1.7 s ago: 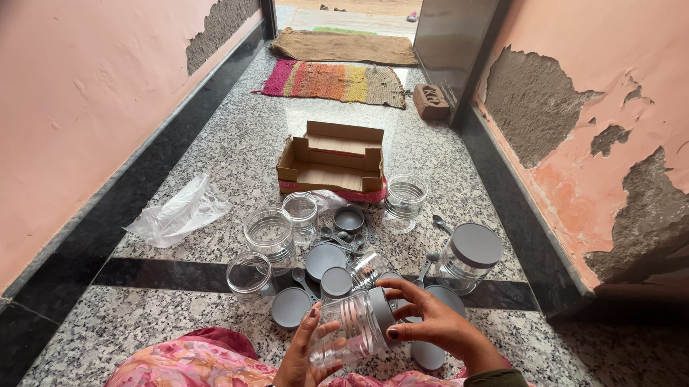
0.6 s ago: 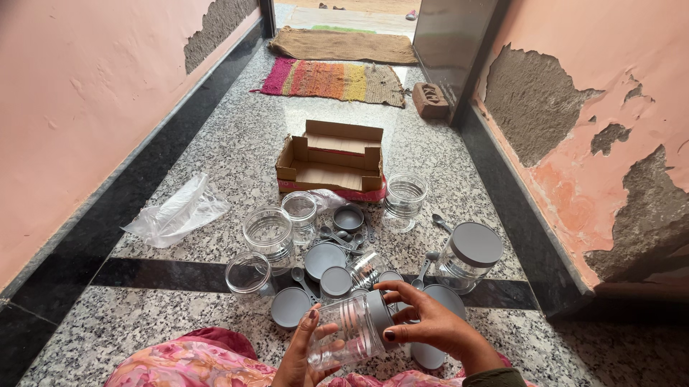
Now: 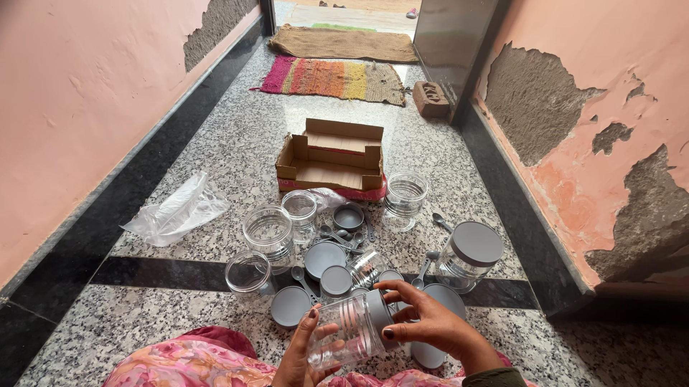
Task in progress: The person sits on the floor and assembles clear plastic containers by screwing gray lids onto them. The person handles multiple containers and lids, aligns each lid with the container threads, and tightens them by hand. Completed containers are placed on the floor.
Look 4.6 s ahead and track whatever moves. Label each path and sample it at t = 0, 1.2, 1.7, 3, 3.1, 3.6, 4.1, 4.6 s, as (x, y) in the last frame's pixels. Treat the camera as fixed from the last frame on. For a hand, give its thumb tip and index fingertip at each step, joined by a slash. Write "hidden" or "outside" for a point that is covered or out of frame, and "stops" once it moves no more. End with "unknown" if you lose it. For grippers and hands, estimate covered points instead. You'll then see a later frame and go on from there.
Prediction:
left hand: (312, 310)/(314, 310) (306, 314)/(314, 311) (310, 315)/(316, 314) (305, 314)/(311, 311) (306, 315)/(311, 311) (299, 319)/(314, 319) stops
right hand: (386, 329)/(378, 287) (379, 319)/(375, 288) (380, 320)/(373, 298) (372, 313)/(377, 301) (373, 311)/(375, 301) (378, 354)/(363, 297) (382, 356)/(362, 295) (378, 352)/(364, 295)

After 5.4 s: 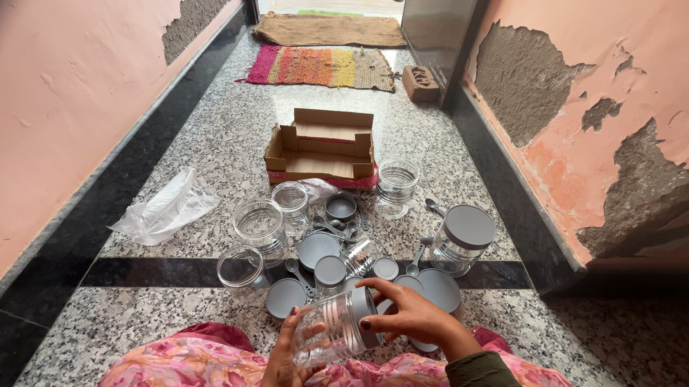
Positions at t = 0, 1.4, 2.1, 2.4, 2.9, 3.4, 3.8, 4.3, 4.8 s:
right hand: (363, 320)/(356, 284) (376, 333)/(354, 279) (375, 335)/(351, 281) (367, 322)/(358, 283) (365, 321)/(356, 274) (365, 317)/(358, 278) (367, 322)/(359, 273) (362, 313)/(359, 279) (360, 301)/(361, 282)

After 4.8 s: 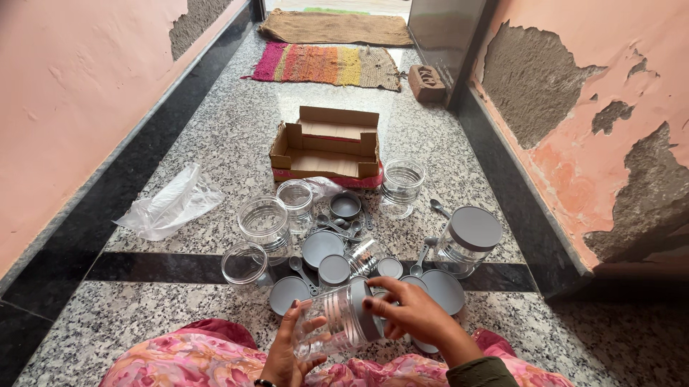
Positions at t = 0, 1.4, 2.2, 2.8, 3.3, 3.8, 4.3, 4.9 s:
clear ribbed plastic jar: (329, 321) (334, 309) (337, 311) (338, 310) (335, 308) (363, 265) (415, 218) (404, 226)
gray screw lid: (367, 311) (371, 297) (375, 302) (377, 301) (372, 296) (402, 257) (424, 205) (407, 207)
left hand: (294, 306)/(308, 307) (300, 292)/(311, 291) (305, 291)/(310, 292) (306, 288)/(315, 290) (302, 288)/(311, 290) (312, 277)/(314, 268) (348, 312)/(336, 270) (348, 322)/(338, 276)
right hand: (366, 301)/(366, 282) (374, 307)/(373, 262) (376, 287)/(376, 283) (380, 294)/(380, 265) (378, 302)/(377, 263) (402, 259)/(408, 240) (412, 224)/(429, 200) (401, 229)/(411, 203)

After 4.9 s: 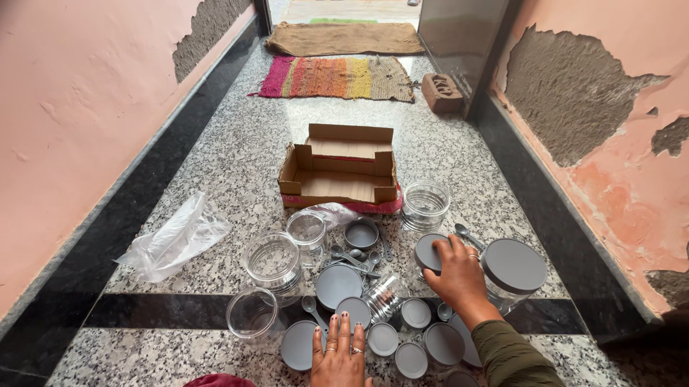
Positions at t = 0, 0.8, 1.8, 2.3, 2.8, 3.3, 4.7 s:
small clear plastic jar: (383, 295) (377, 301) (386, 284) (334, 310) (323, 309) (321, 335) outside
gray screw lid: (361, 233) (361, 233) (361, 233) (361, 233) (365, 236) (402, 258) (396, 314)
left hand: (369, 382)/(356, 325) (361, 379)/(355, 327) (369, 375)/(351, 322) (352, 328)/(312, 292) (342, 334)/(305, 293) (340, 358)/(306, 316) (281, 328)/(232, 289)
right hand: (426, 272)/(437, 242) (397, 305)/(367, 286) (384, 310)/(392, 264) (364, 287)/(357, 274) (377, 261)/(369, 254) (402, 261)/(410, 250) (422, 321)/(412, 297)

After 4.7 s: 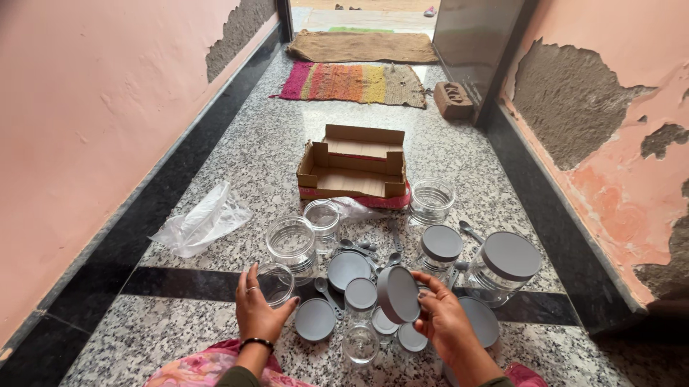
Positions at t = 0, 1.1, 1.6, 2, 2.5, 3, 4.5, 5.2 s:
gray screw lid: (398, 293) (370, 318) (372, 321) (393, 313) (391, 311) (389, 318) stops
clear ribbed plastic jar: (276, 289) (352, 331) (350, 327) (347, 319) (346, 316) (344, 322) stops
left hand: (295, 298)/(255, 260) (371, 349)/(343, 289) (367, 353)/(349, 287) (356, 338)/(303, 285) (326, 298)/(316, 284) (320, 303)/(312, 297) (322, 304)/(315, 296) (324, 303)/(317, 294)
right hand: (421, 297)/(413, 276) (377, 320)/(378, 293) (356, 354)/(369, 289) (381, 336)/(385, 282) (386, 336)/(387, 267) (384, 353)/(382, 281) (390, 342)/(381, 282) (395, 338)/(384, 281)

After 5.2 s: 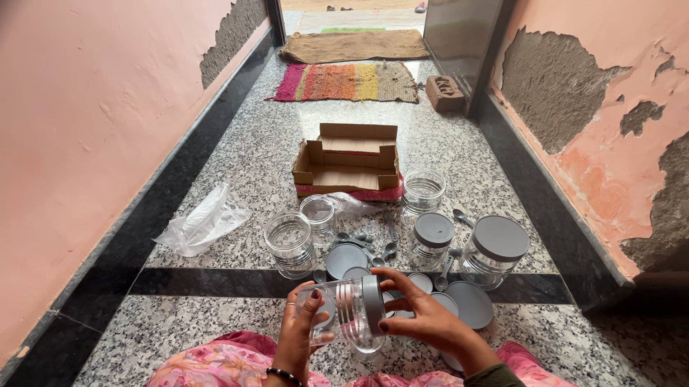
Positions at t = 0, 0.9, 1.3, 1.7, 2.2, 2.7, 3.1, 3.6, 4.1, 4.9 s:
gray screw lid: (374, 304) (381, 308) (380, 305) (381, 305) (381, 309) (382, 305) (385, 291) (274, 273) (264, 281) (266, 279)
clear ribbed plastic jar: (335, 310) (341, 311) (340, 310) (341, 311) (341, 314) (342, 311) (355, 306) (277, 292) (269, 296) (269, 295)
left hand: (317, 294)/(312, 287) (325, 293)/(316, 282) (323, 291)/(316, 283) (323, 294)/(317, 284) (323, 296)/(319, 287) (326, 294)/(318, 286) (374, 332)/(342, 275) (304, 296)/(255, 275) (290, 300)/(240, 288) (331, 310)/(310, 273)
right hand: (385, 322)/(375, 269) (385, 294)/(382, 280) (388, 309)/(380, 269) (391, 295)/(386, 273) (384, 297)/(383, 285) (382, 298)/(384, 277) (378, 309)/(386, 266) (363, 310)/(368, 276) (366, 307)/(369, 279) (369, 307)/(371, 283)

